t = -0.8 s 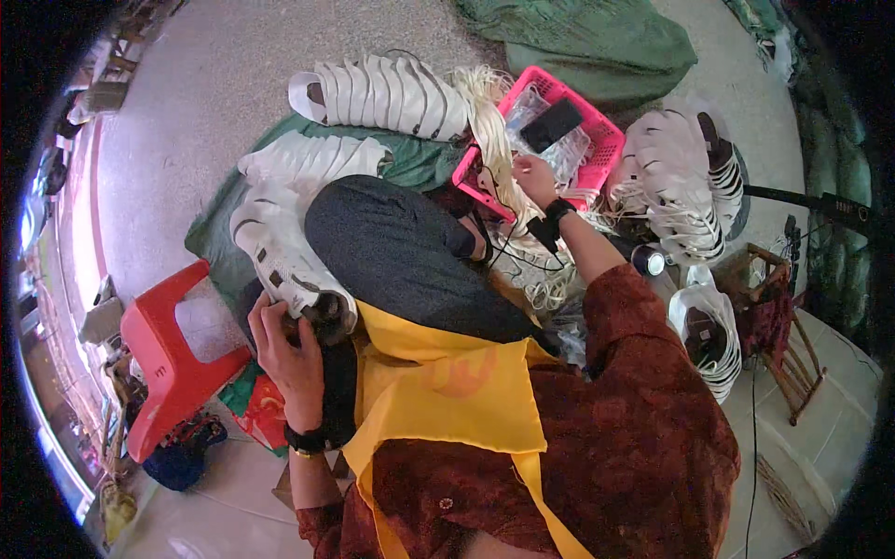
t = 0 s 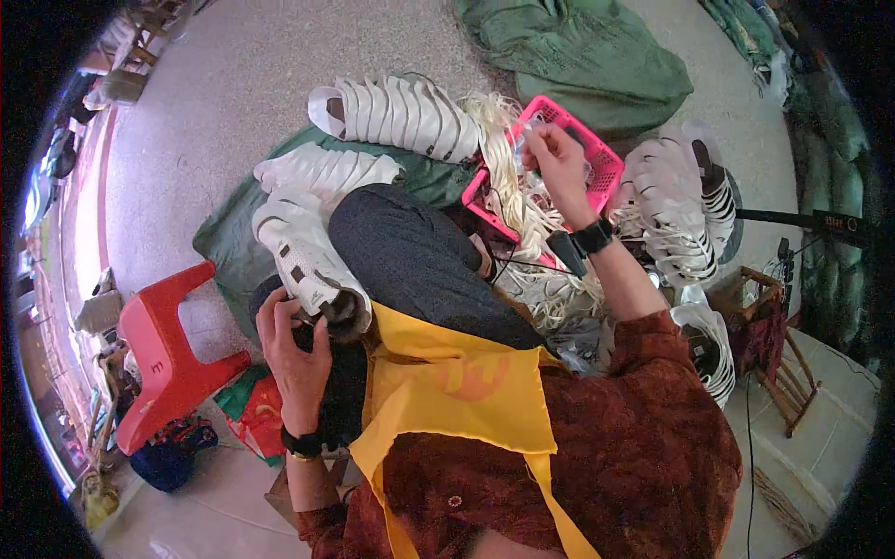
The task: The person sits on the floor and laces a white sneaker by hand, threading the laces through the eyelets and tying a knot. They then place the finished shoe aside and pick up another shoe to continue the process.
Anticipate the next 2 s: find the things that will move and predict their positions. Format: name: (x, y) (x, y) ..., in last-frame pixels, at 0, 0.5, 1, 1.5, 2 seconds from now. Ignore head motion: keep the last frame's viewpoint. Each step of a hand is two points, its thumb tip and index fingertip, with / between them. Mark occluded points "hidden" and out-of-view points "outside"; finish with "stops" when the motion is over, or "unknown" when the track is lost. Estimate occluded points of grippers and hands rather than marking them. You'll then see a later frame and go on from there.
white shoelace: (519, 157) (477, 197) (412, 264) (422, 237) (394, 268)
left hand: (315, 321)/(299, 305) (363, 309)/(367, 301) (329, 352)/(325, 358) (326, 347)/(325, 352) (353, 318)/(352, 322)
right hand: (527, 134)/(524, 139) (385, 324)/(378, 317) (521, 176)/(517, 171) (557, 120)/(555, 118) (418, 219)/(405, 202)

